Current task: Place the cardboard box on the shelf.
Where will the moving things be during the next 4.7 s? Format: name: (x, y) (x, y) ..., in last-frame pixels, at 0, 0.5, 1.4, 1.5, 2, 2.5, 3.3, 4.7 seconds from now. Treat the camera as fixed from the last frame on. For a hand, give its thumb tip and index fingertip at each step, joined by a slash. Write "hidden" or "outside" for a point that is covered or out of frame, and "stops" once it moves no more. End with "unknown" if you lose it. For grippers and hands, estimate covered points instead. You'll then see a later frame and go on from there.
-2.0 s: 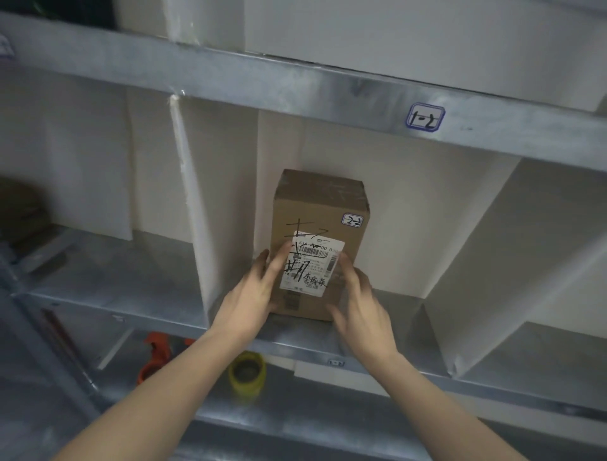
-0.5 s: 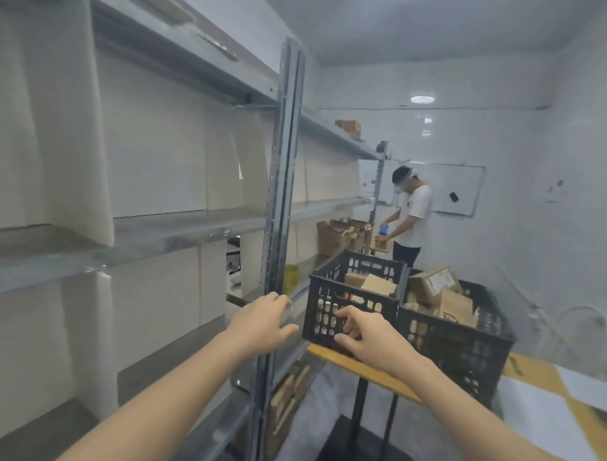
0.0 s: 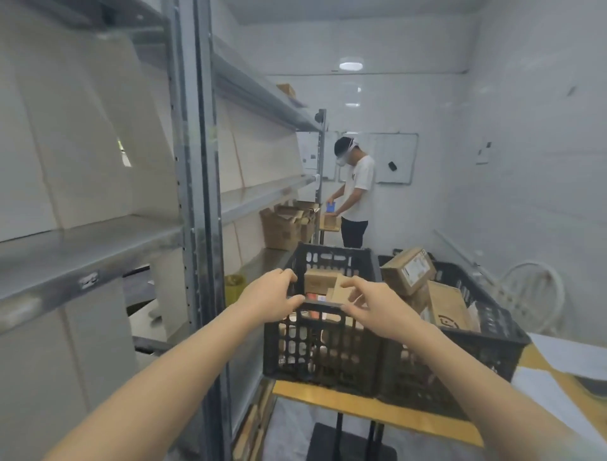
brown cardboard box marked 2-1: (343, 295) (343, 295) (347, 299) (344, 285) (335, 257) (334, 253) (332, 256) (329, 258)
left hand: (306, 295)/(297, 276) (331, 271)/(326, 260) (345, 281)/(343, 266) (342, 270)/(340, 254) (335, 249)/(330, 236) (330, 247)/(323, 228) (324, 255)/(321, 251) (328, 274)/(319, 241)
right hand: (341, 303)/(338, 284) (354, 270)/(352, 258) (348, 276)/(355, 267) (346, 264)/(353, 255) (340, 236)/(343, 239) (335, 248)/(349, 229) (337, 259)/(344, 251) (329, 269)/(340, 244)

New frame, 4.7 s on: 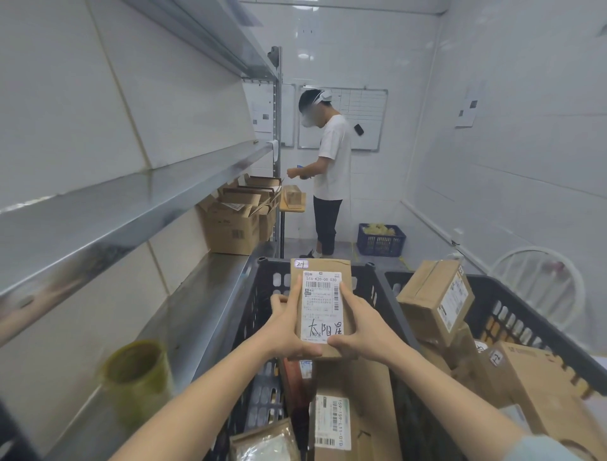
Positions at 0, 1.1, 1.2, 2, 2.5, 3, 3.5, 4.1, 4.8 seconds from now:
brown cardboard box marked 2-1: (321, 308) (305, 293) (306, 289) (306, 266) (309, 266) (320, 261) (363, 270) (366, 397) hidden
left hand: (324, 348)/(299, 275) (312, 342)/(282, 253) (313, 338)/(283, 248) (311, 314)/(285, 219) (314, 319)/(289, 217) (323, 317)/(299, 211) (368, 334)/(330, 215) outside/(282, 276) unknown
right hand: (325, 337)/(340, 278) (352, 289)/(356, 266) (352, 278)/(357, 258) (355, 261)/(360, 247) (349, 267)/(361, 239) (366, 268)/(374, 242) (403, 269)/(400, 249) (420, 341)/(402, 293) unknown

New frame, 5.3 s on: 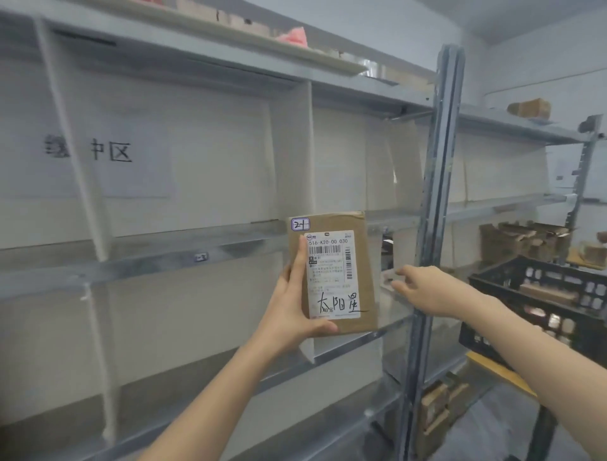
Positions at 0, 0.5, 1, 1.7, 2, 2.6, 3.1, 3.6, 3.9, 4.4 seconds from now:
brown cardboard box marked 2-1: (333, 274) outside hidden hidden hidden outside outside outside outside outside
left hand: (341, 328)/(305, 234) outside unknown
right hand: (390, 280)/(395, 269) (119, 367)/(157, 338) outside outside outside outside outside outside outside outside

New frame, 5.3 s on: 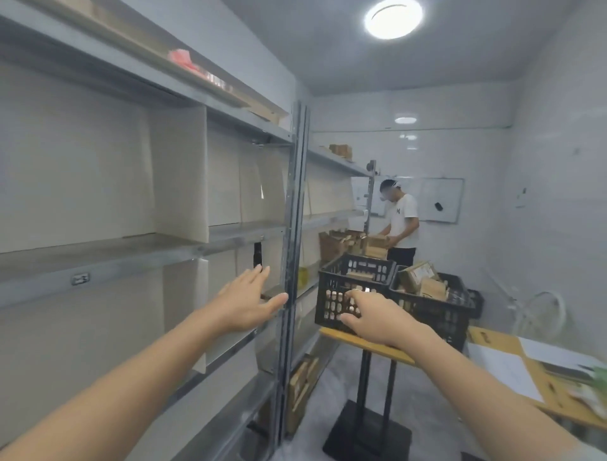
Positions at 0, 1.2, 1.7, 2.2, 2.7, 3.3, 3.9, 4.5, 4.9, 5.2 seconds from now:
left hand: (286, 293)/(268, 263) (362, 242)/(357, 238) (367, 242)/(362, 243) (366, 237)/(361, 239) (367, 232)/(362, 231) (364, 242)/(359, 240) (358, 261)/(354, 259) (356, 272)/(352, 270) (355, 266)/(350, 269) (355, 264)/(353, 260)
right hand: (340, 312)/(344, 290) (388, 250)/(392, 242) (379, 244)/(384, 239) (378, 244)/(382, 240) (379, 239)/(382, 236) (380, 247)/(383, 245) (371, 263)/(373, 263) (369, 271)/(372, 271) (369, 268)/(374, 265) (368, 265)/(375, 259)

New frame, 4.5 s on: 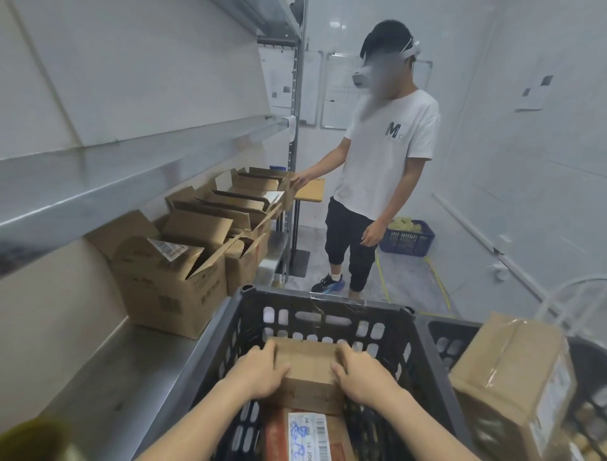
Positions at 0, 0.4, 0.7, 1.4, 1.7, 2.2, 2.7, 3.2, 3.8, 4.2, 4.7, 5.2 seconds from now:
small brown cardboard box marked 2-4: (307, 374) (308, 369) (312, 356) (345, 294) (360, 279) (356, 317) (329, 434) (319, 432) outside (329, 460) (322, 460) outside
left hand: (288, 361)/(274, 336) (283, 337)/(266, 332) (282, 341)/(273, 318) (294, 298)/(271, 252) (296, 309)/(289, 230) (289, 355)/(290, 268) (265, 427)/(264, 422) (255, 419)/(254, 395) (256, 416)/(262, 382) outside/(275, 383) outside/(298, 399) outside/(292, 399)
right hand: (333, 357)/(337, 342) (333, 351)/(346, 325) (335, 358)/(351, 315) (384, 293)/(404, 271) (400, 302)/(456, 210) (394, 353)/(437, 264) (380, 453)/(397, 428) outside/(410, 393) outside/(337, 438) outside/(355, 418) outside/(352, 414) outside/(349, 418)

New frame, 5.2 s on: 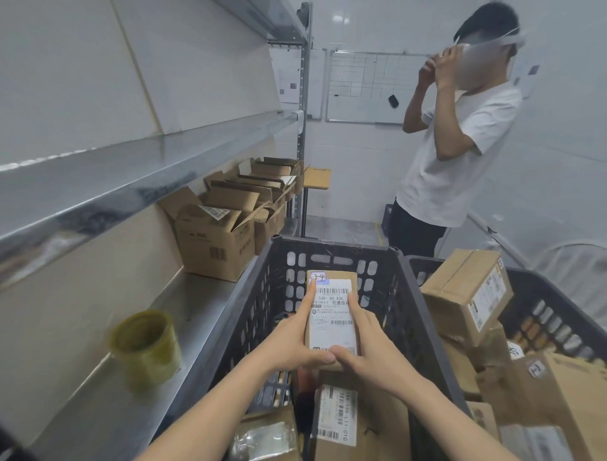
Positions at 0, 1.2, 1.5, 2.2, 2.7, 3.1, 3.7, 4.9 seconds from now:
small brown cardboard box marked 2-4: (332, 318) (320, 297) (314, 294) outside hidden hidden hidden hidden
left hand: (338, 353)/(315, 279) (323, 335)/(299, 251) (319, 337)/(289, 244) unknown
right hand: (328, 344)/(349, 286) (354, 308)/(353, 268) (354, 296)/(348, 252) (360, 411)/(331, 328) unknown

